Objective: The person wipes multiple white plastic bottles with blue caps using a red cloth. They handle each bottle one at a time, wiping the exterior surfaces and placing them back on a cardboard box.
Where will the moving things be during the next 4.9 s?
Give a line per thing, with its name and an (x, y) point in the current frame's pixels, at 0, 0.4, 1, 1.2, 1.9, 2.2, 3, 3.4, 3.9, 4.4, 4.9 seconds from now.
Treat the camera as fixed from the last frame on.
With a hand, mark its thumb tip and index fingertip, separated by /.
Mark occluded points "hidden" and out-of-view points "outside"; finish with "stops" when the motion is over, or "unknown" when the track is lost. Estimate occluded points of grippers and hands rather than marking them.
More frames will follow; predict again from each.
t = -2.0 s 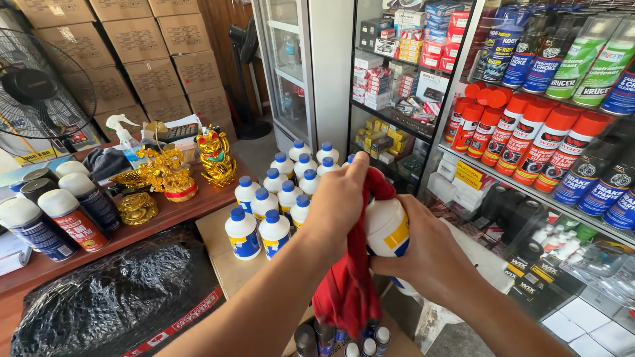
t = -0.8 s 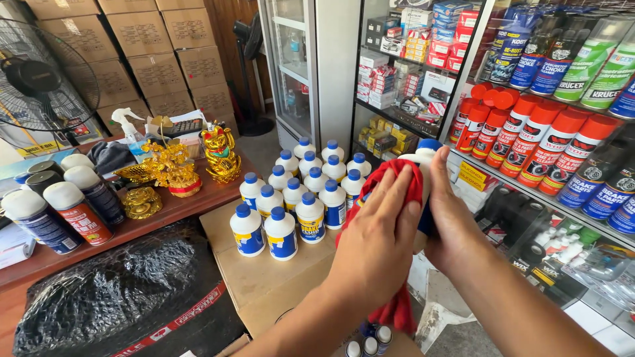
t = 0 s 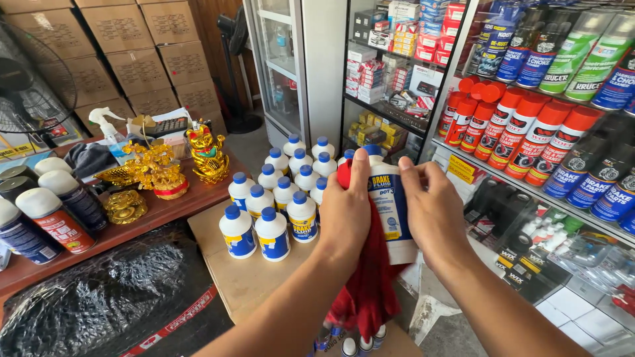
red cloth: (365, 266) (386, 231) (378, 270) (377, 275) (394, 273) (378, 276) (377, 277) (373, 287) (290, 294) (207, 269) (202, 268)
white bottle with blue cap: (389, 208) (405, 197) (404, 198) (404, 201) (426, 210) (416, 212) (410, 192) (380, 202) (302, 218) (249, 240) (240, 238)
left hand: (361, 152)/(359, 172) (397, 168)/(388, 157) (374, 148)/(385, 160) (373, 150)/(383, 169) (420, 164)/(412, 161) (387, 152)/(401, 165) (367, 187)/(376, 201) (350, 195)/(365, 201) (295, 221)/(286, 239) (204, 201)/(208, 216) (199, 202)/(203, 216)
right hand: (403, 161)/(410, 181) (420, 140)/(382, 168) (453, 138)/(391, 164) (443, 144)/(386, 174) (455, 148)/(407, 170) (455, 137)/(405, 172) (414, 172)/(437, 161) (403, 169)/(410, 170) (301, 218)/(324, 195) (253, 256)/(272, 213) (251, 260)/(256, 216)

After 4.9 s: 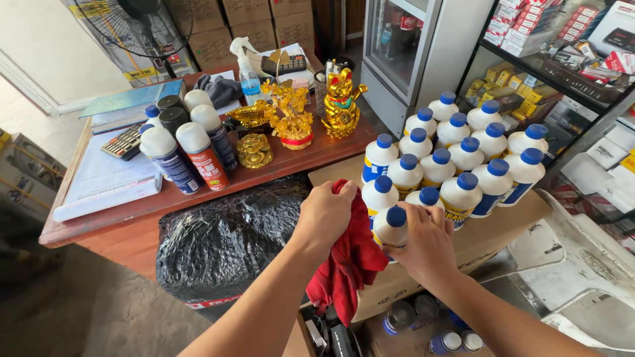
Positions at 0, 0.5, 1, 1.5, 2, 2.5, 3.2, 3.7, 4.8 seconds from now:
red cloth: (347, 258) (426, 216) (423, 238) (441, 243) (614, 324) outside outside outside outside
white bottle with blue cap: (390, 232) (404, 244) (420, 258) stops
white bottle with blue cap: (459, 200) (459, 200) (463, 213) (487, 222) outside outside outside outside outside
left hand: (352, 183)/(346, 196) (447, 151)/(439, 140) (454, 198)/(459, 189) (462, 203)/(463, 199) outside outside outside outside outside
right hand: (384, 251)/(396, 203) (460, 224)/(480, 199) (535, 260)/(557, 237) (538, 273)/(561, 247) (598, 307)/(618, 261) outside outside outside outside

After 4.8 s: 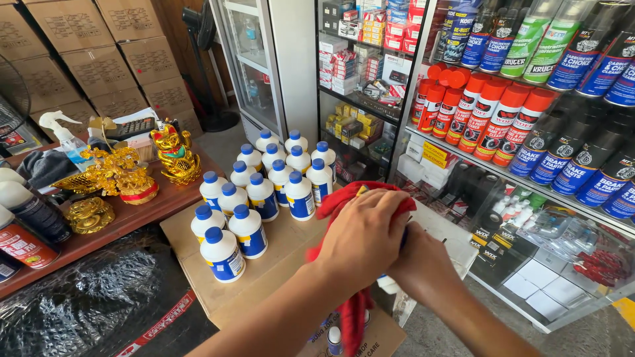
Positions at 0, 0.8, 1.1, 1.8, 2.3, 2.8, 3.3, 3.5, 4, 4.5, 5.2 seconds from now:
red cloth: (349, 238) (339, 263) (412, 215) (337, 293) (357, 200) (367, 235) (362, 232) (359, 232) (349, 234) (387, 215) (394, 246)
white bottle with blue cap: (389, 243) (381, 237) (373, 243) (389, 231) (407, 218) (405, 218) (395, 228) (399, 228) (398, 226) (407, 191) (396, 180)
left hand: (406, 213)/(407, 200) (366, 187)/(369, 195) (358, 174)/(382, 183) (380, 193)/(374, 199) (335, 133)/(368, 151) (373, 171)/(365, 161) (376, 174)/(383, 169) (360, 177)/(374, 167) (356, 167)/(368, 163) (396, 181)/(389, 175) (398, 175)/(382, 183)
right hand: (376, 254)/(399, 239) (362, 245)/(364, 244) (387, 237)/(345, 248) (368, 261)/(406, 240) (383, 229)/(400, 219) (374, 242)/(415, 213) (368, 252)/(389, 225) (386, 245)/(376, 217) (400, 227)/(375, 232) (427, 174)/(388, 189) (430, 188)/(415, 187)

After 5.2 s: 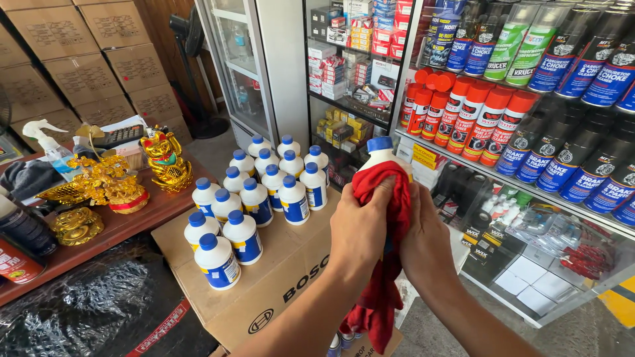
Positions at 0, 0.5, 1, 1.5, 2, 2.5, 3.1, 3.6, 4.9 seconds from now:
red cloth: (385, 248) (378, 259) (358, 247) (353, 217) (340, 244) (375, 261) (332, 239) (347, 203) (264, 226)
white bottle with blue cap: (385, 183) (398, 201) (395, 210) (377, 207) (375, 222) (394, 183) (396, 189) (354, 246) (278, 241)
left hand: (386, 179)/(371, 186) (353, 172)/(378, 183) (351, 163)/(390, 179) (337, 168)/(352, 178) (344, 160)/(361, 166) (364, 169)/(392, 180) (318, 172)/(321, 198) (356, 189)/(336, 172) (236, 180)/(255, 179)
right hand: (417, 190)/(404, 190) (429, 183)/(397, 194) (417, 178)/(385, 206) (385, 181)/(392, 172) (363, 192)/(351, 200) (386, 162)/(383, 153) (374, 186)/(403, 162) (334, 239)/(355, 197) (263, 260)/(283, 211)

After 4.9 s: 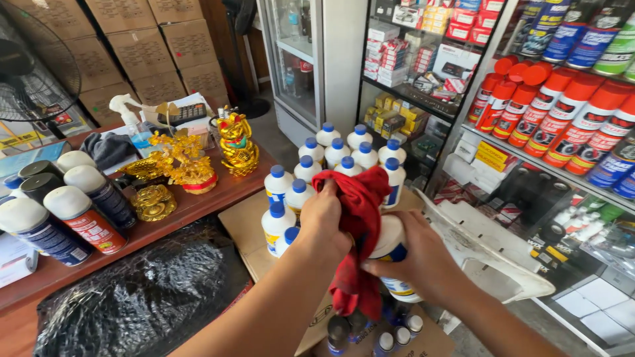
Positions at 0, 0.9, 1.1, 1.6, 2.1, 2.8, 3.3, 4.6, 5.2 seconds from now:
red cloth: (357, 228) (253, 187) (246, 172) (278, 194) (295, 202) (259, 166) (341, 244) (472, 229) (501, 215)
white bottle with blue cap: (392, 253) (351, 219) stops
white bottle with blue cap: (300, 198) (300, 198) (300, 198) (300, 198) (303, 194) (295, 164) (384, 208) (567, 243) (506, 249)
left hand: (331, 175)/(348, 176) (197, 129)/(235, 129) (198, 100)/(216, 103) (288, 145)/(283, 137) (299, 184)/(300, 174) (268, 116)/(277, 109) (337, 129)/(378, 140) (515, 145)/(538, 150) (533, 171)/(509, 162)
right hand: (363, 268)/(381, 215) (348, 229)/(364, 196) (346, 202)/(354, 170) (328, 191)/(332, 164) (331, 200)/(336, 174) (282, 199)/(304, 159) (379, 252)/(360, 223) (599, 235)/(505, 245) (470, 268)/(485, 215)

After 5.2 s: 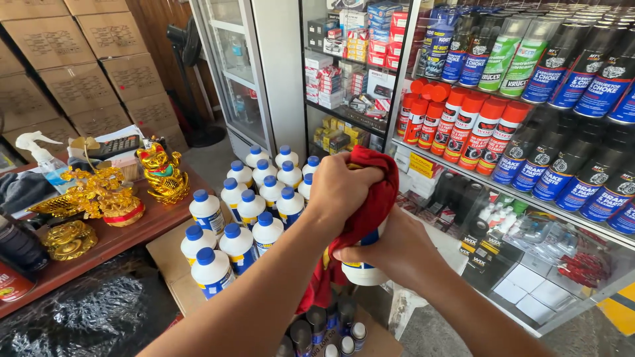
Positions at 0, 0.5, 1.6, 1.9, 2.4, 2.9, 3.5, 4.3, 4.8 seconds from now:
red cloth: (365, 210) (346, 215) (397, 193) (346, 257) (338, 253) (369, 235) (404, 267) (368, 247) (333, 266)
white bottle with blue cap: (365, 238) (397, 226) (393, 203) (389, 230) (378, 231) (394, 220) (408, 187) (379, 187) (346, 188)
left hand: (380, 171)/(369, 166) (371, 146)/(404, 139) (410, 194)/(378, 175) (383, 170)/(382, 183) (356, 167)/(372, 176) (359, 162)/(365, 163) (404, 205)/(372, 190) (339, 172)/(342, 192) (308, 195)/(310, 187)
right hand: (336, 257)/(356, 212) (422, 217)/(358, 216) (386, 232)/(398, 205) (357, 253)/(375, 213) (360, 274)/(387, 217) (388, 207)/(376, 212) (432, 168)/(396, 179) (386, 166)/(365, 181) (354, 158)/(358, 155)

